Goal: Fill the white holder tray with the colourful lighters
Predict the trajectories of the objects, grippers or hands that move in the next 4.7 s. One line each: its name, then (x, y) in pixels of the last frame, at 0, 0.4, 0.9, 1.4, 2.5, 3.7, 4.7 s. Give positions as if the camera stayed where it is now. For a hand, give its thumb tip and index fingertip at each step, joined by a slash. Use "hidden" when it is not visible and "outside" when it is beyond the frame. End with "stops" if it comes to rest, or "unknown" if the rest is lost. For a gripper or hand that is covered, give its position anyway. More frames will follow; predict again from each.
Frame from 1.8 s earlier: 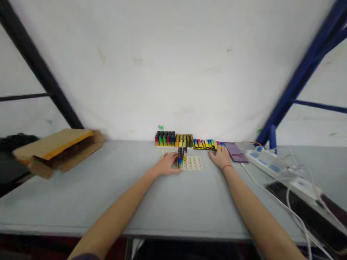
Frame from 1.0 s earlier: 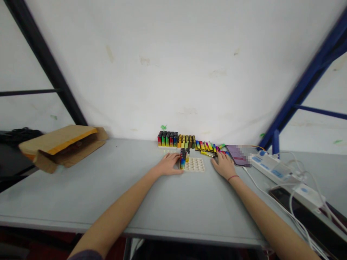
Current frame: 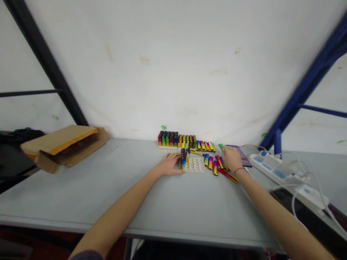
green gradient lighter: (222, 147) (218, 147) (212, 149) (212, 155) (215, 155) (194, 153) (187, 158)
right hand: (223, 152)/(220, 149) (221, 150)/(220, 149) (205, 150)/(207, 153) (204, 152)/(207, 161) (210, 150)/(211, 160) (192, 156)/(194, 153) (203, 152)/(200, 151)

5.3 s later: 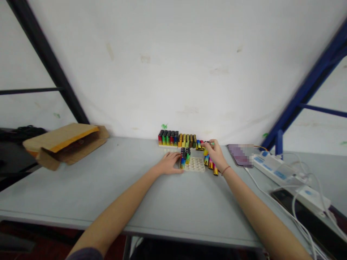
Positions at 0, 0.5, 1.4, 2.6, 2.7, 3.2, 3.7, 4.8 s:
yellow lighter: (208, 144) (207, 151) (209, 153) (202, 152) (202, 152) (189, 160) stops
right hand: (205, 143)/(207, 144) (204, 145)/(208, 157) (208, 145)/(210, 158) (203, 148)/(199, 151) (198, 150)/(197, 154) (188, 160)/(189, 158) (203, 157)/(200, 154) unknown

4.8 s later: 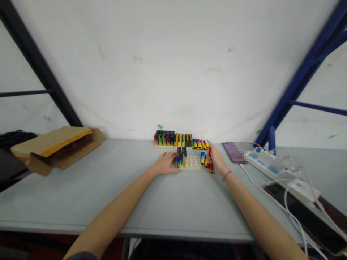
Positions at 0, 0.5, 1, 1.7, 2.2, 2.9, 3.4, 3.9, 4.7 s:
red gradient lighter: hidden hidden (210, 154) (208, 155) (200, 156) (185, 161) stops
magenta gradient lighter: (211, 168) (211, 168) (211, 168) (211, 168) (211, 168) (211, 168) (212, 164) (210, 156) (209, 154)

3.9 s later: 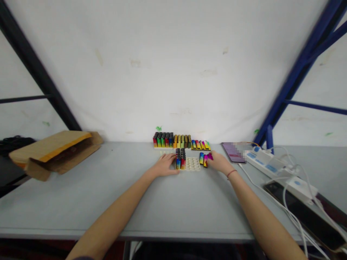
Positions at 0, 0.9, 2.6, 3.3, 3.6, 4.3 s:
magenta gradient lighter: (209, 157) (208, 155) (207, 155) (190, 158) stops
right hand: (209, 160)/(208, 157) (209, 144)/(209, 157) (208, 144)/(205, 156) (190, 158)/(188, 151) (190, 157)/(187, 151) (203, 157)/(204, 156)

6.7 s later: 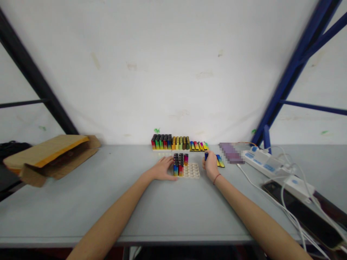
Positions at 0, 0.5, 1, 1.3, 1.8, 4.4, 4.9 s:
blue gradient lighter: hidden hidden (201, 155) (189, 161) stops

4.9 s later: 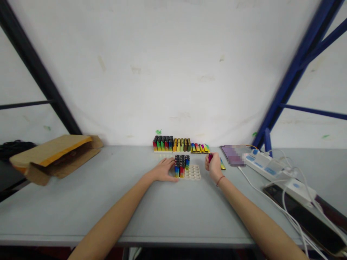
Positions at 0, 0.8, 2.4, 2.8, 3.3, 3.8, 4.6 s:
magenta gradient lighter: (210, 157) (204, 156) (187, 166) stops
red gradient lighter: (216, 162) (216, 162) (216, 162) (211, 159) (203, 154) (206, 159) hidden
right hand: (211, 152)/(210, 160) (203, 150)/(202, 156) (215, 159)/(217, 160) (211, 160)/(213, 162) (200, 155)/(200, 157) (206, 152)/(204, 160) unknown

